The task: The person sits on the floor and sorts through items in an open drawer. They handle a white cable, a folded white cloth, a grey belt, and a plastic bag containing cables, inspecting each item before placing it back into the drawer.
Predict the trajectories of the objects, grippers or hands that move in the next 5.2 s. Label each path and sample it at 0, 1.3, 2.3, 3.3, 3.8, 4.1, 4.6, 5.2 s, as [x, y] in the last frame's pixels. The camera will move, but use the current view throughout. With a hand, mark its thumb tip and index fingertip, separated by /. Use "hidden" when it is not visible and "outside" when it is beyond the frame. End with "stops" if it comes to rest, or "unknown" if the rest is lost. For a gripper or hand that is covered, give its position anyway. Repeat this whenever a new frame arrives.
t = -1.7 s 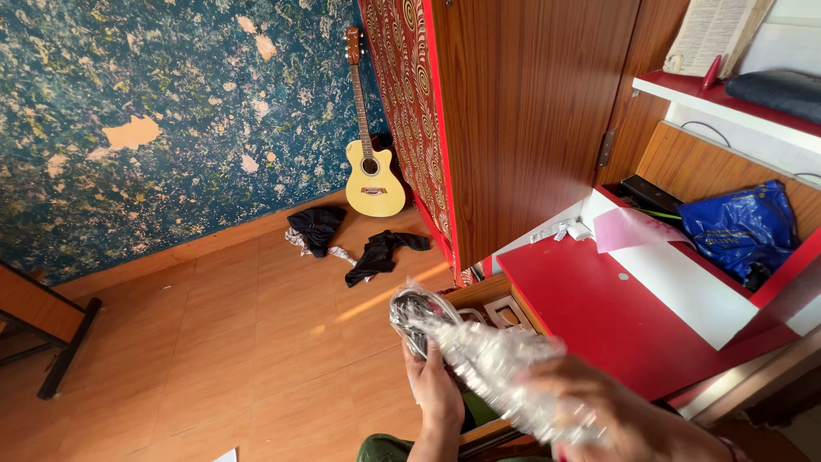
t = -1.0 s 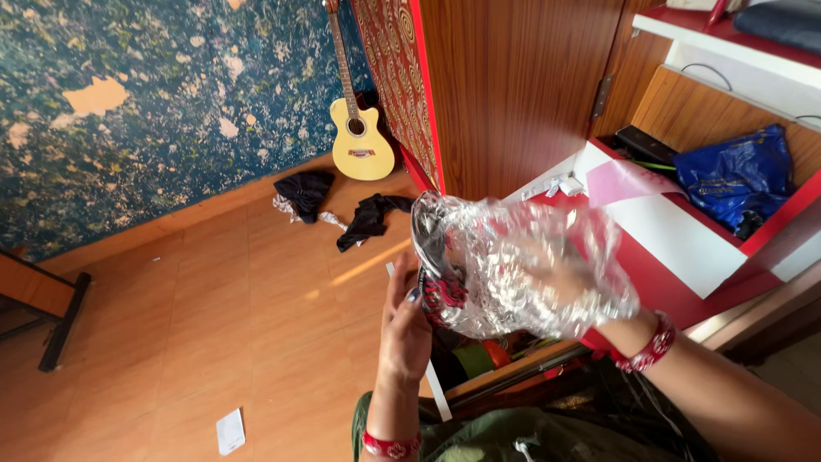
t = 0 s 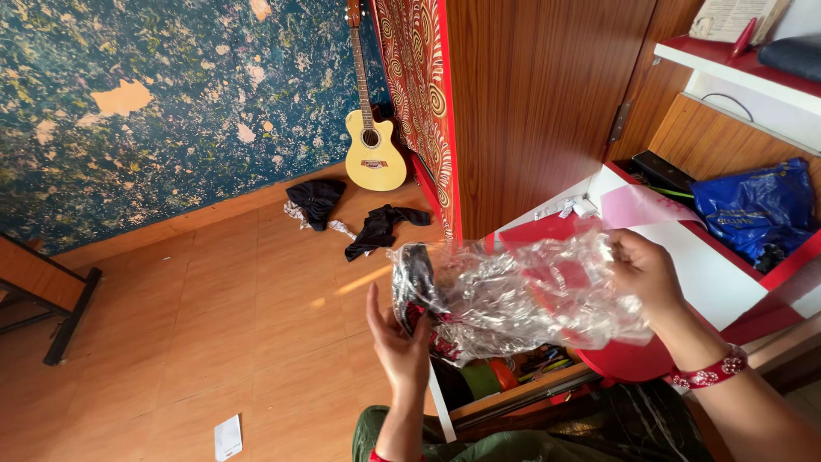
clear plastic bag with red print: [520, 295] [600, 368] [546, 345] [594, 244] [581, 262] stops
bundle of black and white cables: [417, 285] [525, 336] [797, 255] [644, 296] [580, 299] [487, 308] [374, 337] [393, 353]
left hand: [429, 318]/[375, 286] [501, 341]/[496, 340] [442, 289]/[444, 294] [566, 290]/[560, 279] [584, 329]/[554, 285] [504, 310]/[491, 290] [365, 326]/[371, 323] [383, 343]/[392, 343]
right hand: [600, 261]/[592, 240] [568, 364]/[544, 342] outside/[810, 234] [657, 300]/[652, 280] [572, 323]/[574, 287] [509, 346]/[499, 272] [496, 334]/[491, 334] [508, 364]/[509, 359]

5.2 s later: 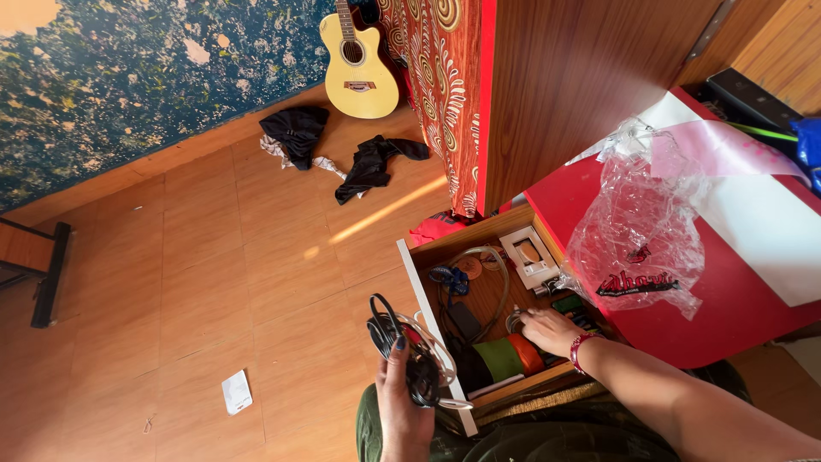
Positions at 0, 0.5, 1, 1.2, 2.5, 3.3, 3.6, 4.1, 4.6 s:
bundle of black and white cables: [410, 355] [428, 356] [444, 344] [458, 349] [423, 355] [421, 366] [473, 356] [573, 350] [696, 320]
small coiled white cable: [517, 320] [514, 319] [525, 317] [524, 311] [458, 351] [462, 349] hidden hidden hidden
left hand: [397, 345]/[408, 342] [416, 344]/[424, 343] [456, 340]/[443, 333] [468, 346]/[458, 334] [434, 350]/[415, 330] [429, 360]/[424, 342] [485, 349]/[450, 317] [586, 365]/[542, 309] [699, 395]/[642, 317]
right hand: [531, 329]/[531, 322] [527, 327]/[516, 322] [528, 322]/[531, 307] [527, 308]/[530, 296] [505, 307]/[504, 293] [495, 296]/[483, 285] [512, 336]/[467, 315] [559, 396]/[553, 316] [697, 312]/[670, 304]

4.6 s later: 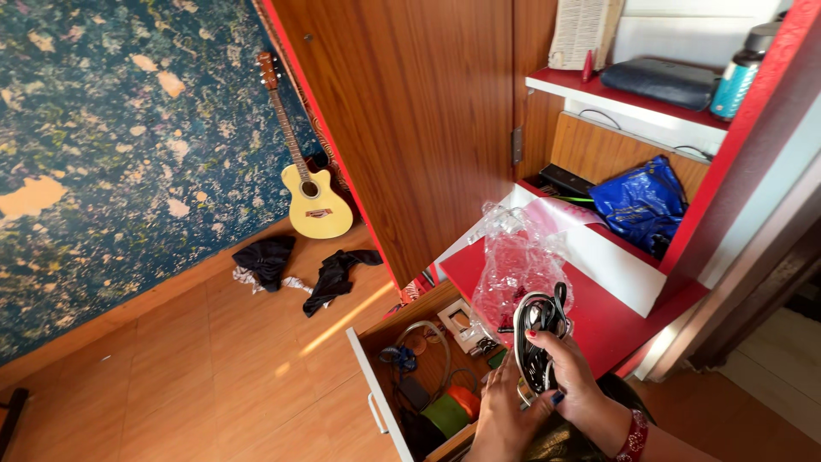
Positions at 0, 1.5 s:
clear plastic bag with red print: [520, 272] [512, 325]
bundle of black and white cables: [540, 340] [700, 305]
left hand: [551, 397]/[506, 346] [430, 333]/[427, 323]
right hand: [535, 333]/[525, 332] [670, 302]/[669, 275]

